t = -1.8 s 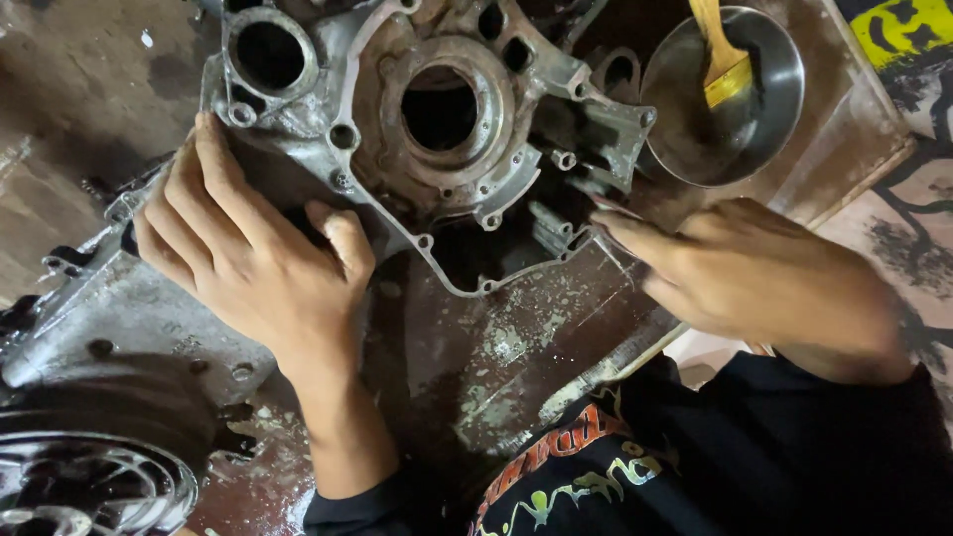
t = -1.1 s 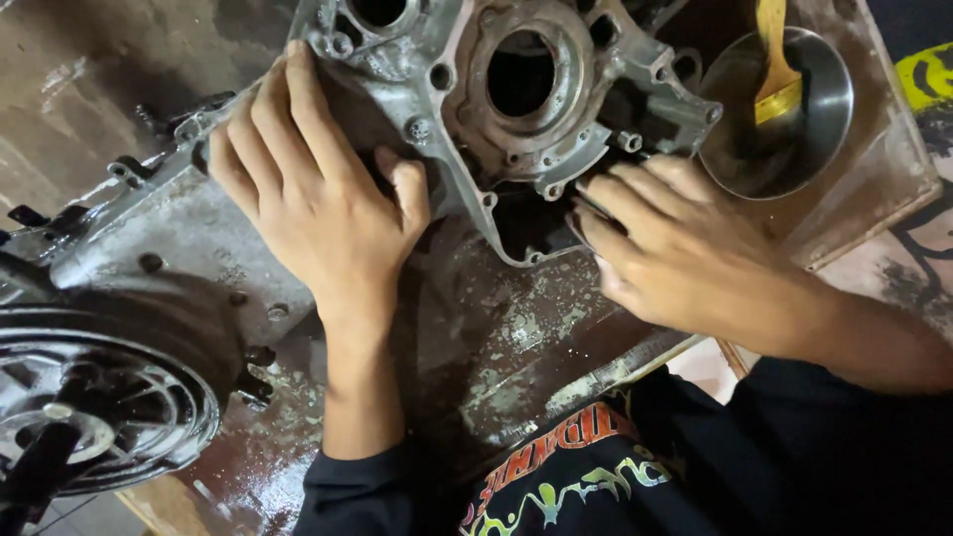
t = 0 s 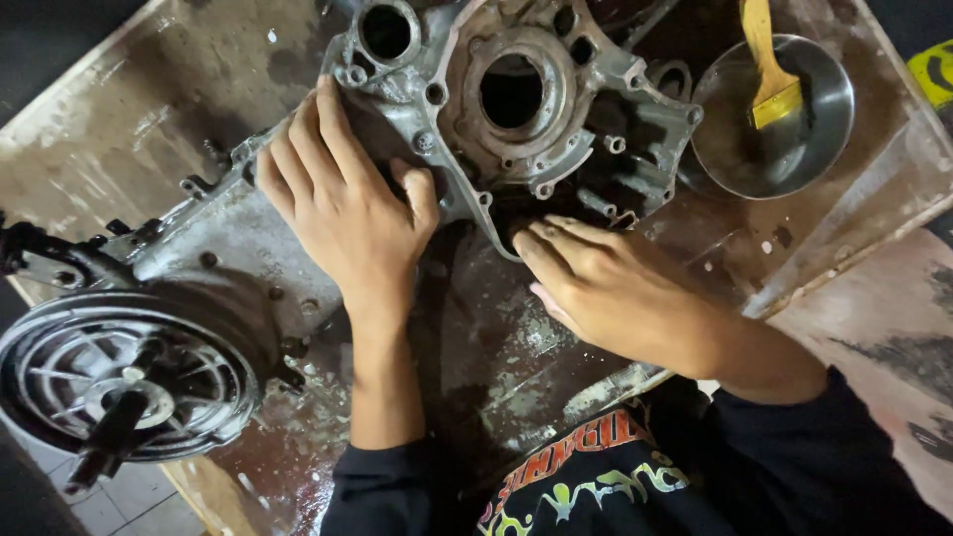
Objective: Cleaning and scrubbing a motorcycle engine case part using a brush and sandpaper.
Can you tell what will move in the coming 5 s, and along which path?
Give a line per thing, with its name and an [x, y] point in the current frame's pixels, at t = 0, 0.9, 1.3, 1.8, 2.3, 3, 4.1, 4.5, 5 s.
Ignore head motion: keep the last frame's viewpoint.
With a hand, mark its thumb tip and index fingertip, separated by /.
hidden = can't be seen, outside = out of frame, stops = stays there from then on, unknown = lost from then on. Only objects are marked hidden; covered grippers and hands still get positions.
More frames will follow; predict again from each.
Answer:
folded reddish-brown sandpaper: hidden hidden [787, 141] [783, 142] [779, 143] [531, 239] [521, 216] [516, 223] [514, 238]
left hand: [412, 169]/[320, 87] [410, 151]/[314, 67] [405, 155]/[316, 74] [408, 147]/[316, 71] [410, 149]/[322, 61] [413, 156]/[309, 75] [414, 165]/[313, 90] [410, 163]/[315, 88] [408, 164]/[317, 82]
right hand: [526, 286]/[524, 244] [505, 217]/[509, 219] [759, 134]/[743, 109] [708, 154]/[697, 148] [753, 148]/[745, 135] [503, 238]/[516, 232] [517, 229]/[529, 235] [512, 229]/[528, 233] [515, 252]/[528, 245]

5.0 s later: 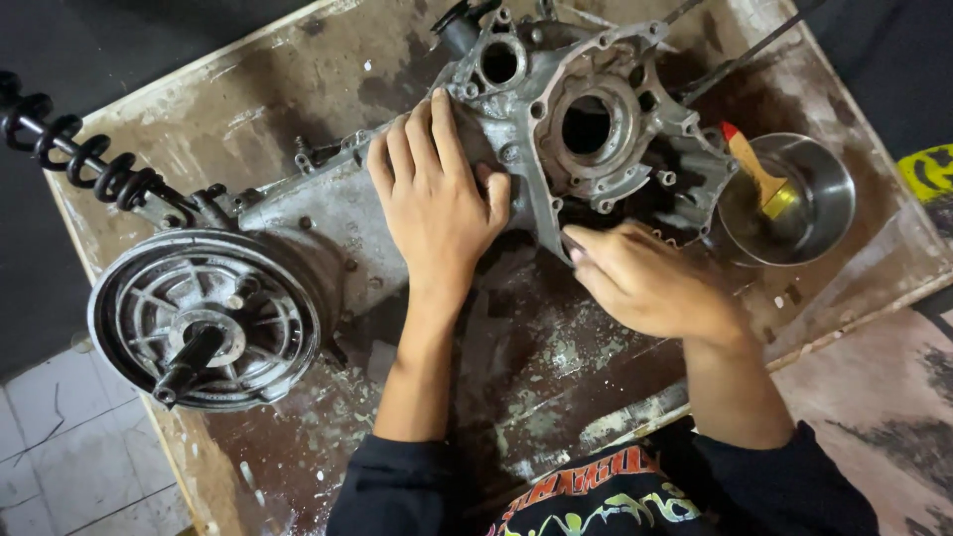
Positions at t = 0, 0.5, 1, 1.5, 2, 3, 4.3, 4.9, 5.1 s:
folded reddish-brown sandpaper: [572, 249] [567, 254] [571, 257] [575, 261] [611, 242] hidden [668, 218] [638, 209] [628, 206]
right hand: [572, 260]/[583, 257] [565, 272]/[569, 258] [561, 259]/[556, 248] [573, 269]/[559, 215] [639, 272]/[615, 227] [747, 249]/[741, 249] [690, 238]/[712, 230] [623, 209]/[621, 198] [644, 233]/[649, 227]

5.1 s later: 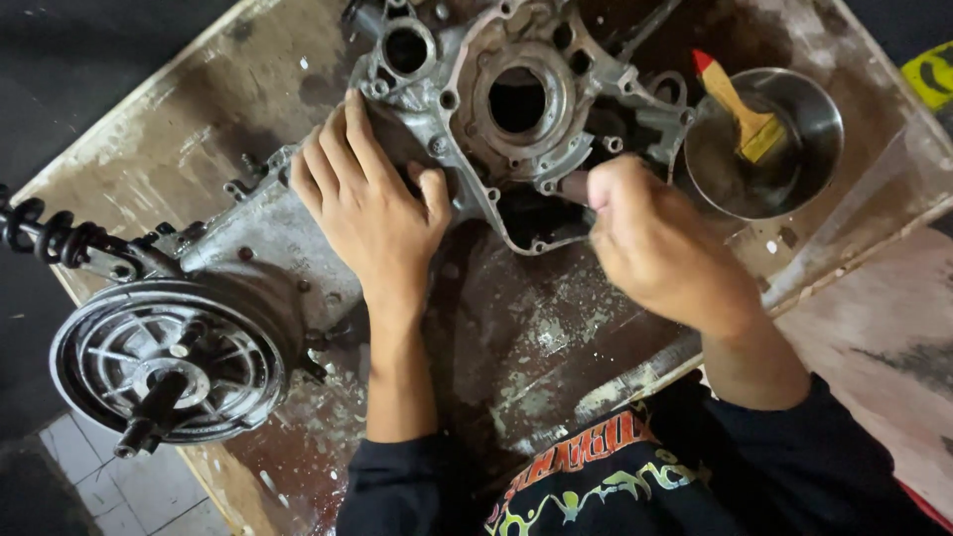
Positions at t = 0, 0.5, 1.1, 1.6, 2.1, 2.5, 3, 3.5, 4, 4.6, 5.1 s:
folded reddish-brown sandpaper: [576, 186] [554, 208] [526, 235] [518, 210] [545, 213] [529, 214] [509, 217] [590, 207] hidden hidden hidden
right hand: [600, 210]/[599, 206] [570, 209]/[573, 197] [533, 239]/[519, 217] [538, 242]/[534, 232] [555, 247]/[549, 227] [511, 264]/[513, 232] [543, 266]/[527, 237] [632, 204]/[629, 198] [541, 251]/[522, 206] [515, 230]/[514, 229] [816, 97]/[817, 81]

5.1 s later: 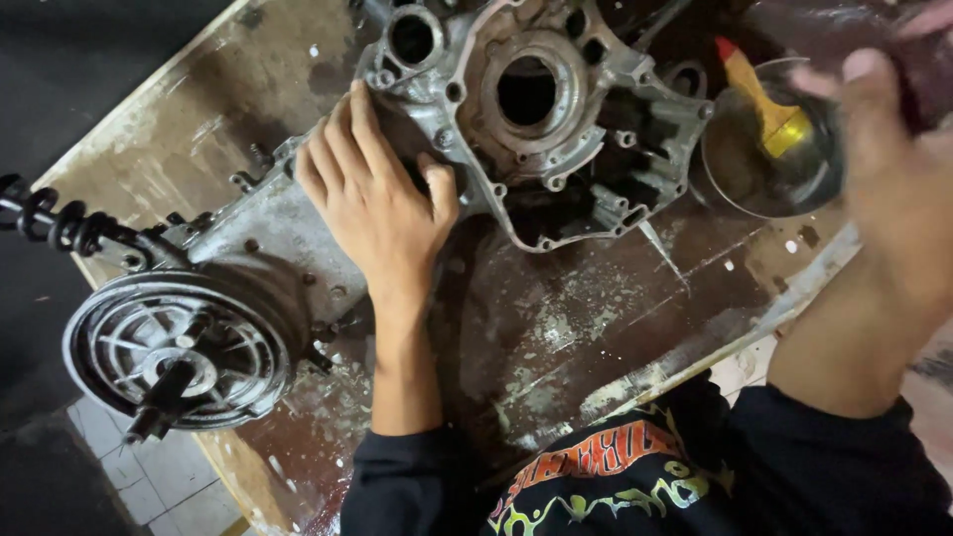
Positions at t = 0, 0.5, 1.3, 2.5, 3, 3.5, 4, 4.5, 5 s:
folded reddish-brown sandpaper: hidden hidden [795, 176] [505, 219] [488, 180] [580, 146] [539, 189] [585, 179] [535, 188]
left hand: [433, 156]/[351, 82] [431, 157]/[349, 89] [433, 172]/[355, 103] [441, 160]/[350, 92] [445, 160]/[355, 91] [439, 165]/[355, 96] [438, 165]/[356, 100] stops
right hand: [854, 99]/[857, 82] [744, 182]/[738, 165] [764, 209]/[765, 197] [554, 192]/[531, 175] [531, 180]/[528, 179] [597, 155]/[587, 132] [566, 193]/[555, 187] [608, 157]/[614, 150] [565, 209]/[540, 193]

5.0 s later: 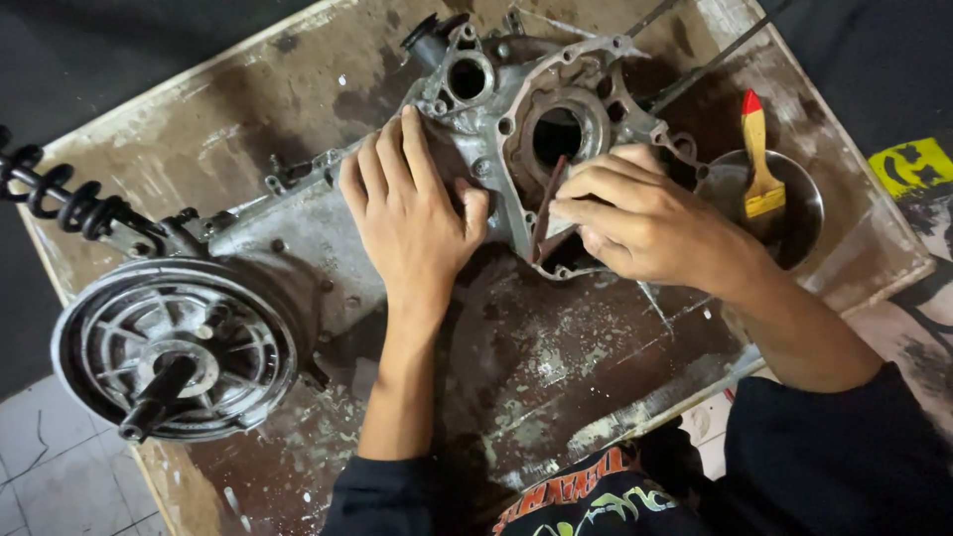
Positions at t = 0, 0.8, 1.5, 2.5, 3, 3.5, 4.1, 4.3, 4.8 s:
folded reddish-brown sandpaper: [549, 210] [649, 164] [688, 162] [734, 163] [621, 173] hidden hidden hidden [611, 264]
right hand: [574, 232]/[555, 215] [668, 178]/[684, 193] [683, 168]/[695, 182] [740, 162]/[748, 177] [626, 182]/[620, 189] [648, 254]/[599, 213] [633, 257]/[589, 216] [639, 249]/[594, 213] [636, 258]/[601, 235]

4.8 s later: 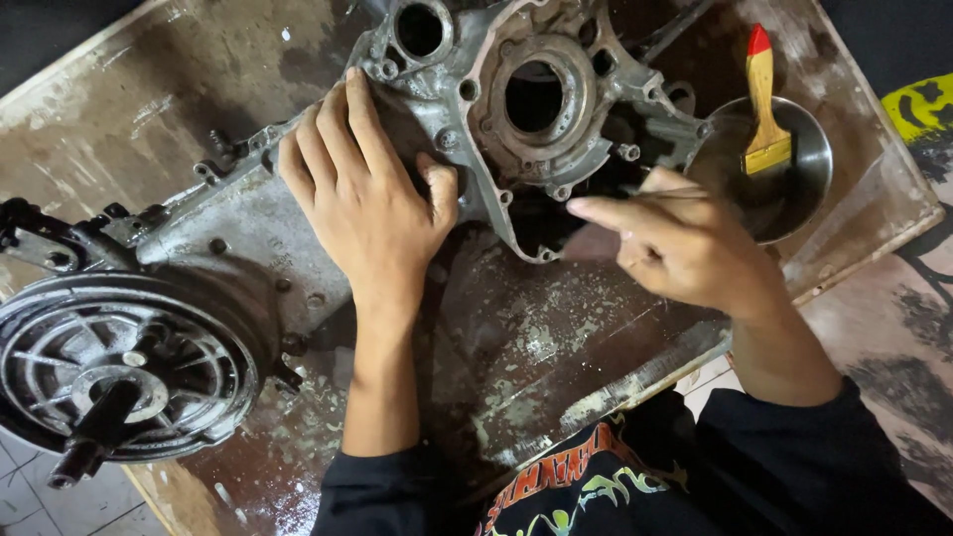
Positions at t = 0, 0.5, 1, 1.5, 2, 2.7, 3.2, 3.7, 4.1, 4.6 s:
folded reddish-brown sandpaper: [591, 243] [547, 184] [540, 218] [560, 205] [554, 202] [568, 194] [725, 126] [623, 147] [622, 140] [594, 169]
right hand: [618, 234]/[579, 212] [569, 202]/[565, 189] [568, 231]/[556, 215] [574, 218]/[570, 209] [579, 217]/[573, 206] [587, 207]/[576, 197] [716, 166]/[726, 163] [627, 173]/[627, 167] [641, 161]/[634, 148] [610, 186]/[610, 186]

